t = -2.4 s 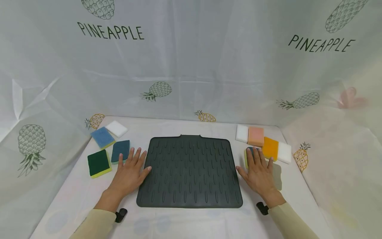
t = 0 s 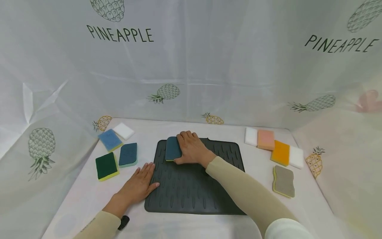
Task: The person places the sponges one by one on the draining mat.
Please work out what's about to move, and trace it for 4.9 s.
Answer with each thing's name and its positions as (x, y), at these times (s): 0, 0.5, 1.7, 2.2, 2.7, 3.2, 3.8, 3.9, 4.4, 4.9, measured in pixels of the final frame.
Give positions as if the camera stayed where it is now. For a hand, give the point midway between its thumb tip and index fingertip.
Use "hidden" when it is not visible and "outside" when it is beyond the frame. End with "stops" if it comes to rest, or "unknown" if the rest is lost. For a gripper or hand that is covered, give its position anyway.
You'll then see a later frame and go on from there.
dark blue and yellow sponge: (174, 149) (166, 151) stops
gray wavy sponge: (284, 181) (284, 181) (284, 181) (284, 181) (284, 181) (285, 183) (286, 183) (285, 183) (275, 172) (231, 152)
right hand: (177, 150) (168, 151) (186, 148) (255, 162) (293, 179) (292, 182) (294, 188) (293, 188) (280, 175) (235, 154)

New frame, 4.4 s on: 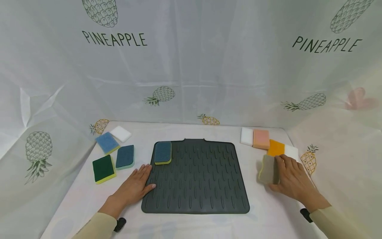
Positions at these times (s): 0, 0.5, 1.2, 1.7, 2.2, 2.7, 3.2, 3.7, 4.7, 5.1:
gray wavy sponge: (269, 170) (226, 151) (187, 148) (181, 151) stops
white sponge: (247, 136) (247, 136) (247, 136) (247, 136) (247, 136) (247, 136) (247, 136) (247, 135) (244, 132) (218, 139)
right hand: (274, 173) (230, 153) (189, 148) (181, 151) (181, 152) (192, 141) (249, 135) (254, 137) (250, 135) (223, 140)

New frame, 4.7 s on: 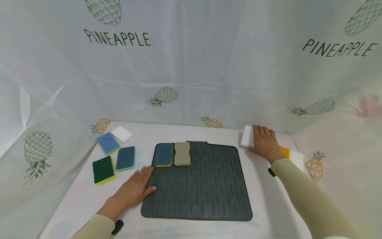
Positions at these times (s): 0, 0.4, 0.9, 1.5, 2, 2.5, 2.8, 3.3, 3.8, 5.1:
white sponge: (248, 136) (222, 143) (201, 153) (199, 154) stops
pink sponge: (264, 144) (264, 144) (264, 144) (264, 144) (264, 144) (264, 144) (264, 144) (263, 145) (264, 146) (224, 152)
right hand: (254, 139) (226, 144) (204, 154) (201, 155) (201, 155) (209, 148) (236, 142) (271, 145) (271, 146) (228, 152)

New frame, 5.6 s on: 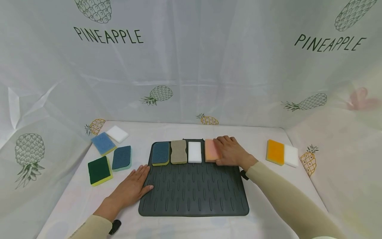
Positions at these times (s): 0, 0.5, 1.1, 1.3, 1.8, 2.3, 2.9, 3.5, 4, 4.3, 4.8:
orange sponge: (275, 152) (275, 152) (275, 152) (275, 152) (275, 152) (275, 152) (277, 152) (272, 149) (238, 150) (230, 153) (228, 153)
right hand: (216, 151) (214, 151) (214, 151) (214, 151) (240, 142) (283, 153) (287, 154) (280, 153) (243, 151) (235, 153) (233, 153)

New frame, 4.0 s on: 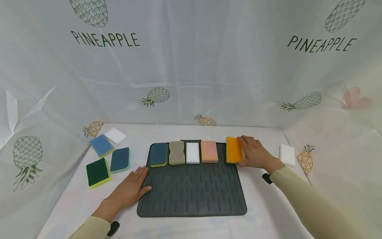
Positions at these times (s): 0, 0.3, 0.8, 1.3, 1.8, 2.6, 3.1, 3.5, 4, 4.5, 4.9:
orange sponge: (235, 150) (227, 153) stops
white sponge: (288, 155) (288, 155) (288, 155) (288, 155) (288, 155) (288, 154) (287, 155) (280, 149) (241, 148) (191, 163) (161, 179)
right hand: (241, 151) (233, 153) (230, 153) (230, 153) (266, 147) (297, 156) (296, 158) (287, 152) (247, 149) (193, 164) (162, 181)

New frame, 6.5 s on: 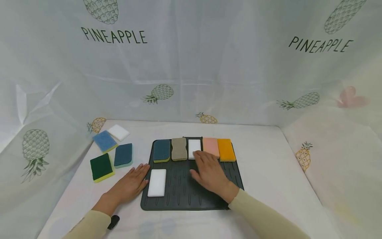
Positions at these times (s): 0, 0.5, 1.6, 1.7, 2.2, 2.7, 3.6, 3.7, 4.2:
dark blue and teal sponge: (124, 155) (124, 155) (124, 155) (124, 155) (123, 156) (123, 156) (144, 150) (150, 153) (175, 176)
left hand: (147, 177) (147, 177) (118, 155) (118, 154) (119, 154) (119, 157) (140, 154) (147, 156) (174, 177)
right hand: (193, 163) (243, 166) (240, 170) (240, 170) unknown

